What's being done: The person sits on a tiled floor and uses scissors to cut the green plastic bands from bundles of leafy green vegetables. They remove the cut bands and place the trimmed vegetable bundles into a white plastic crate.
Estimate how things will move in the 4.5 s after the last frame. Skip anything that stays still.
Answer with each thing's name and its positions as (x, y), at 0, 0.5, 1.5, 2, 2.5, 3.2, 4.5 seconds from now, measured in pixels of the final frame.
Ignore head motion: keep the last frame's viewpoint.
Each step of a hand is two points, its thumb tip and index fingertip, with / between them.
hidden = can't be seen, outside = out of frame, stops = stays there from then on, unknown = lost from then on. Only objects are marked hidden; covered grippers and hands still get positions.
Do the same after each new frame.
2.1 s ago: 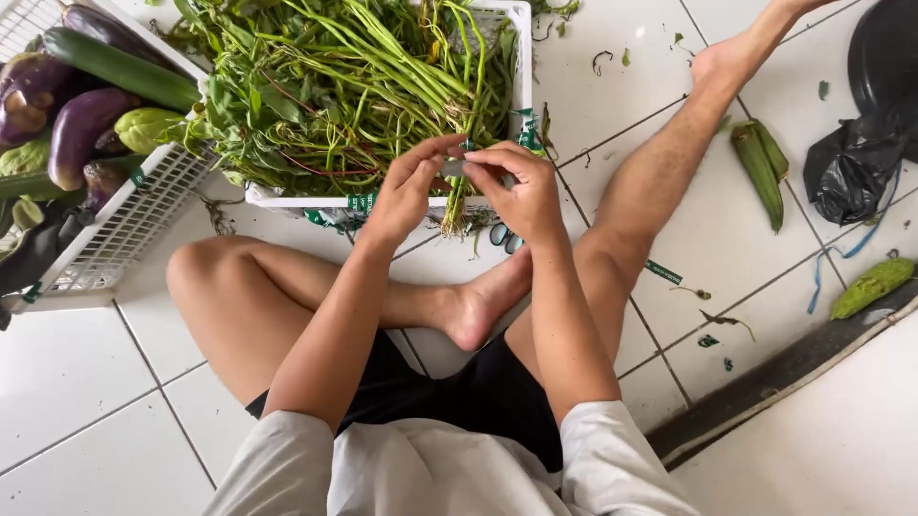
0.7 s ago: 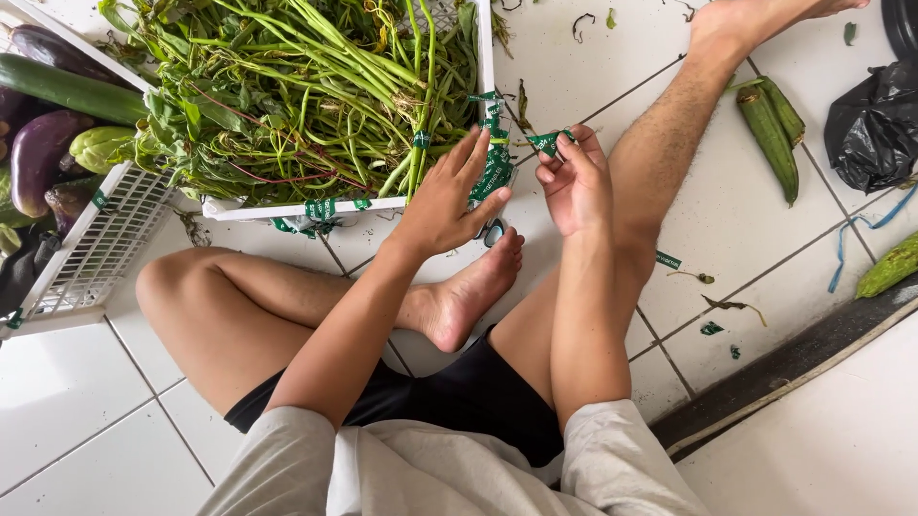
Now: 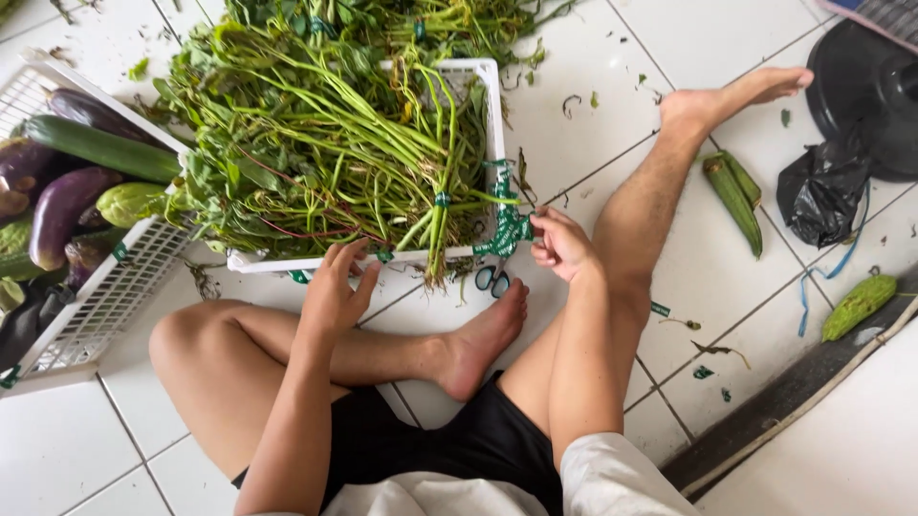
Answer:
teal-handled scissors: (492, 278) (492, 278) (492, 278) (488, 275) (554, 222) (553, 184) (419, 195)
long-stemmed bundle of greens: (409, 151) (409, 151) (409, 151) (414, 145) (410, 170) (345, 67) (390, 113)
green plastic band: (442, 199) (442, 199) (442, 199) (443, 188) (415, 185) (346, 92) (382, 123)
left hand: (377, 266)/(366, 243) (369, 279)/(387, 246) (407, 267)/(404, 271) (448, 217)/(428, 199) (403, 228)/(396, 196) (283, 128)/(282, 75) (384, 153)/(393, 131)
right hand: (534, 218)/(539, 216) (518, 215)/(528, 206) (527, 202)/(531, 201) (485, 273)/(511, 254) (535, 234)/(541, 237) (536, 204)/(555, 185) (415, 210)/(424, 184)

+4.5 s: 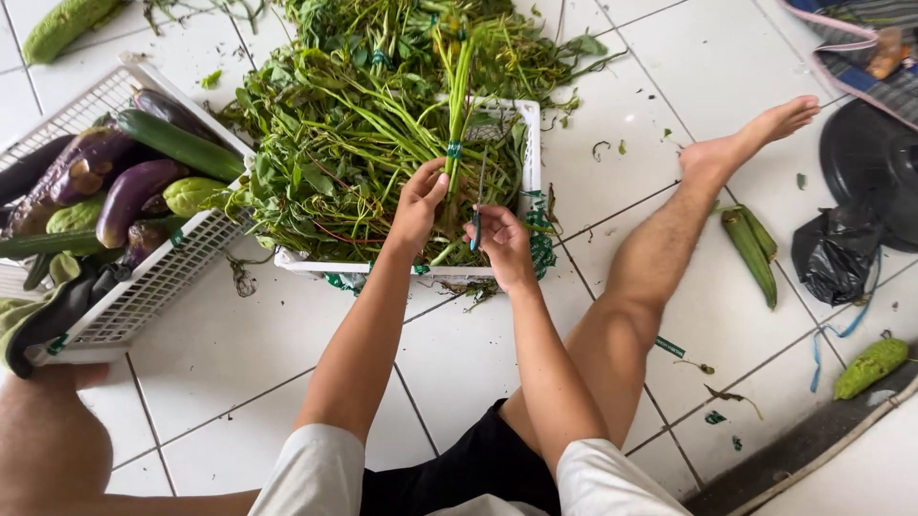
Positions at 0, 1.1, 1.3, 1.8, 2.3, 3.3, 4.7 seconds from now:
teal-handled scissors: (476, 215) (469, 234) (471, 232) (469, 232) (477, 230) (590, 248) (590, 248)
long-stemmed bundle of greens: (455, 143) (450, 168) (450, 168) (459, 168) (463, 173) (470, 170) (451, 181)
green plastic band: (453, 149) (451, 171) (452, 171) (461, 171) (463, 176) (473, 174) (457, 195)
left hand: (449, 176)/(457, 159) (449, 201)/(445, 179) (448, 201)/(444, 179) (458, 205)/(454, 181) (459, 207)/(459, 186) (461, 199)/(462, 202) (445, 191)/(451, 209)
right hand: (467, 230)/(476, 208) (468, 242)/(464, 234) (470, 239)/(464, 234) (465, 237)/(463, 228) (467, 239)/(479, 230) (539, 200)/(544, 200) (475, 255)/(467, 211)

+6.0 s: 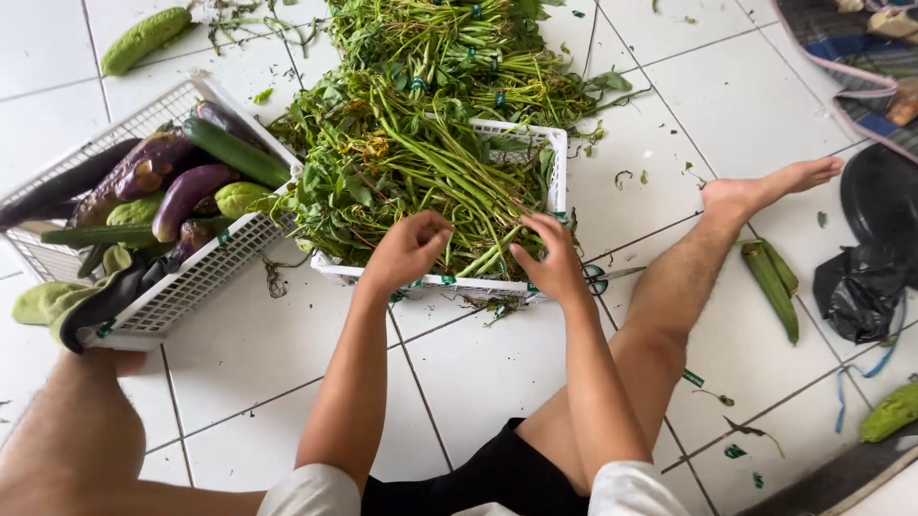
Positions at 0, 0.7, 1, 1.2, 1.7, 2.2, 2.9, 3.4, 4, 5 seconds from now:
leafy bundle with thin stems: (499, 99) (499, 99) (499, 99) (499, 99) (499, 99) (499, 99) (499, 99) (499, 99) (501, 87) (491, 117)
green plastic band: hidden (539, 276) (543, 273) (547, 270) (556, 263) (539, 270) hidden hidden hidden hidden
green plastic band: (499, 99) (499, 99) (499, 99) (499, 99) (499, 99) (499, 99) (499, 99) (499, 99) (504, 85) (487, 115)
left hand: (445, 239)/(452, 232) (531, 299)/(542, 263) (539, 291)/(546, 249) (541, 291)/(551, 245) (549, 273)/(548, 267) (534, 285)/(525, 259) (553, 287)/(545, 260) (543, 288)/(543, 276) (548, 270)/(550, 252) (558, 310)/(556, 261)
right hand: (508, 244)/(520, 215) (529, 299)/(533, 283) (537, 293)/(546, 274) (541, 289)/(547, 280) (563, 266)/(567, 263) (542, 277)/(550, 272) (593, 245)/(600, 222) (517, 119)/(528, 55) (516, 99)/(519, 78) (522, 123)/(529, 128)

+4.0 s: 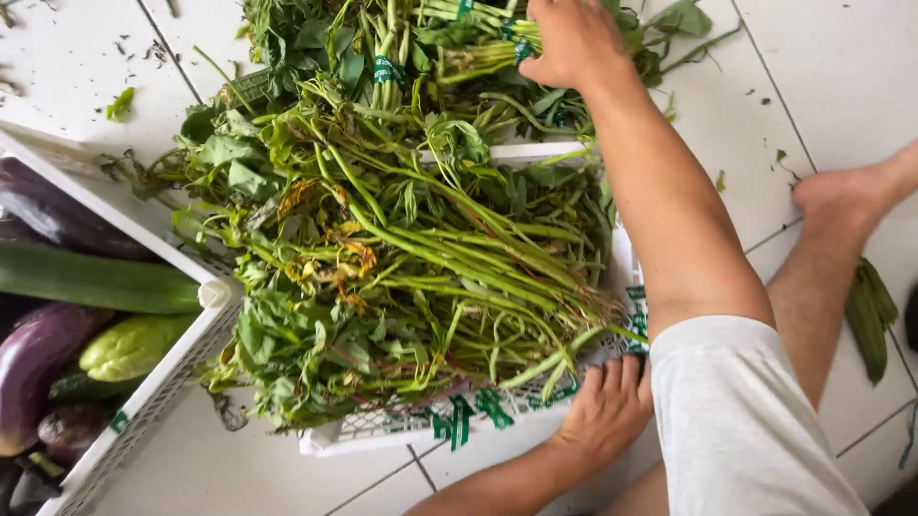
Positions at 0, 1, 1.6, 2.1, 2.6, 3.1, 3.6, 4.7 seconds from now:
teal-handled scissors: (666, 323) (666, 323) (666, 323) (666, 323) (651, 324) (638, 325) (646, 348) (592, 476)
leafy bundle with thin stems: (516, 54) (507, 111) (509, 74) outside outside (578, 493) (592, 513) (556, 384)
green plastic band: (522, 50) (500, 110) (640, 128) outside (726, 379) (583, 509) outside (557, 393)
left hand: (638, 383)/(636, 352) (641, 405)/(639, 349) (624, 405)/(613, 387) (646, 411)/(633, 370) outside/(699, 497) (566, 513)/(598, 477) outside/(585, 481) (539, 402)/(551, 372)
right hand: (536, 62)/(540, 23) (559, 119)/(569, 123) (519, 92)/(529, 82) outside outside (632, 328)/(631, 323) (647, 338)/(660, 335) (598, 491)/(561, 446)

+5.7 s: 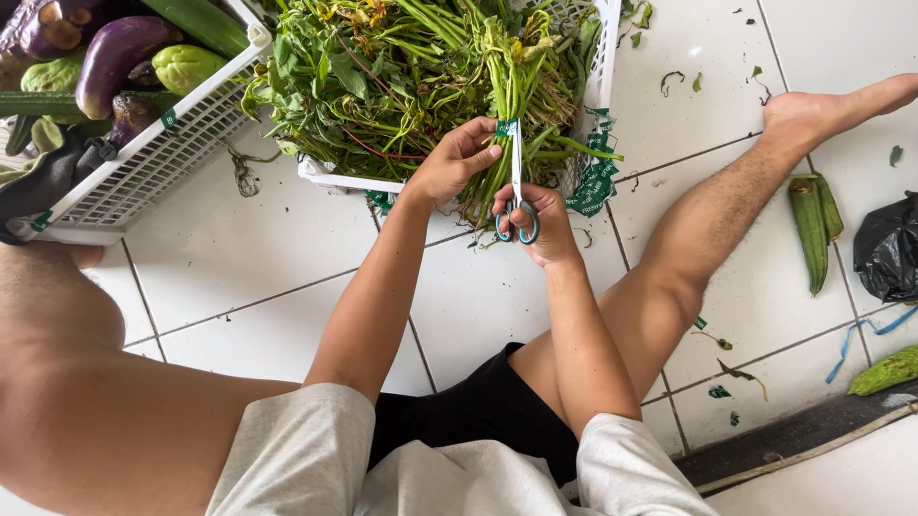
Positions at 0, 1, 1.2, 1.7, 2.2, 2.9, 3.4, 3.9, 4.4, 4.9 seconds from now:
teal-handled scissors: (516, 198) (515, 198) (594, 173) (654, 179) (624, 183) stops
leafy bundle with thin stems: (508, 123) (518, 123) (499, 120) (483, 103) (505, 99) outside (480, 66) stops
green plastic band: (506, 128) (516, 127) (496, 121) (474, 100) (495, 92) (228, 74) hidden hidden hidden hidden
left hand: (501, 151)/(508, 131) (505, 153)/(512, 132) (492, 144)/(503, 129) (473, 103)/(491, 120) (485, 110)/(495, 87) (227, 100)/(231, 75) (293, 166)/(294, 151) (286, 190)/(287, 184) unknown
right hand: (509, 213)/(503, 194) (495, 206)/(504, 197) (558, 177)/(574, 181) (640, 184)/(667, 181) (472, 155)/(480, 138) (499, 51)/(532, 60) (509, 130)/(526, 125) (523, 137)/(536, 144) (542, 143)/(551, 147) (522, 126)/(551, 114)

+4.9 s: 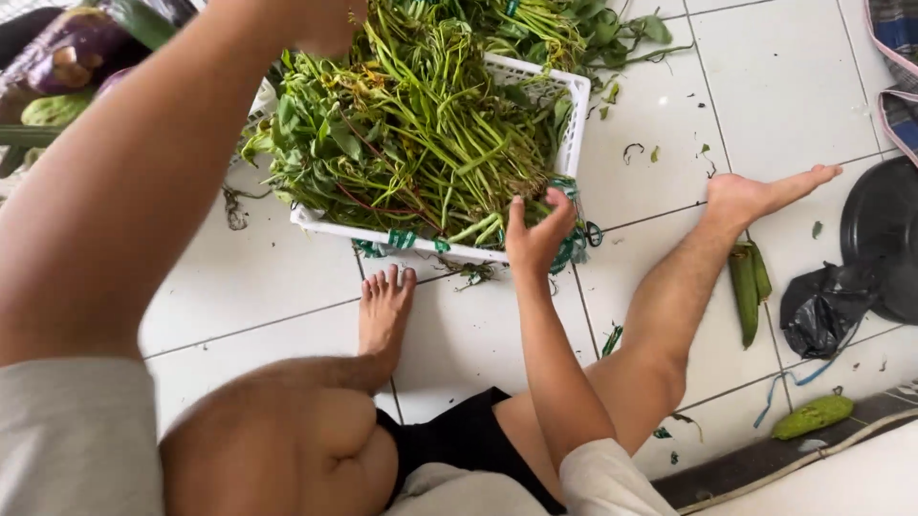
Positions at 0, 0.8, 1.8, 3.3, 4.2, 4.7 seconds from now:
teal-handled scissors: (592, 234) (592, 234) (592, 234) (690, 140) (659, 140) (690, 134)
leafy bundle with thick pale stems: outside outside (433, 38) outside (537, 21) (564, 45)
left hand: (318, 43)/(333, 48) outside (458, 63)/(436, 26) outside outside outside
right hand: (516, 200)/(542, 193) (453, 47)/(442, 31) (617, 218)/(623, 211) (667, 150)/(660, 138) (632, 189)/(647, 141) (658, 189)/(711, 39)

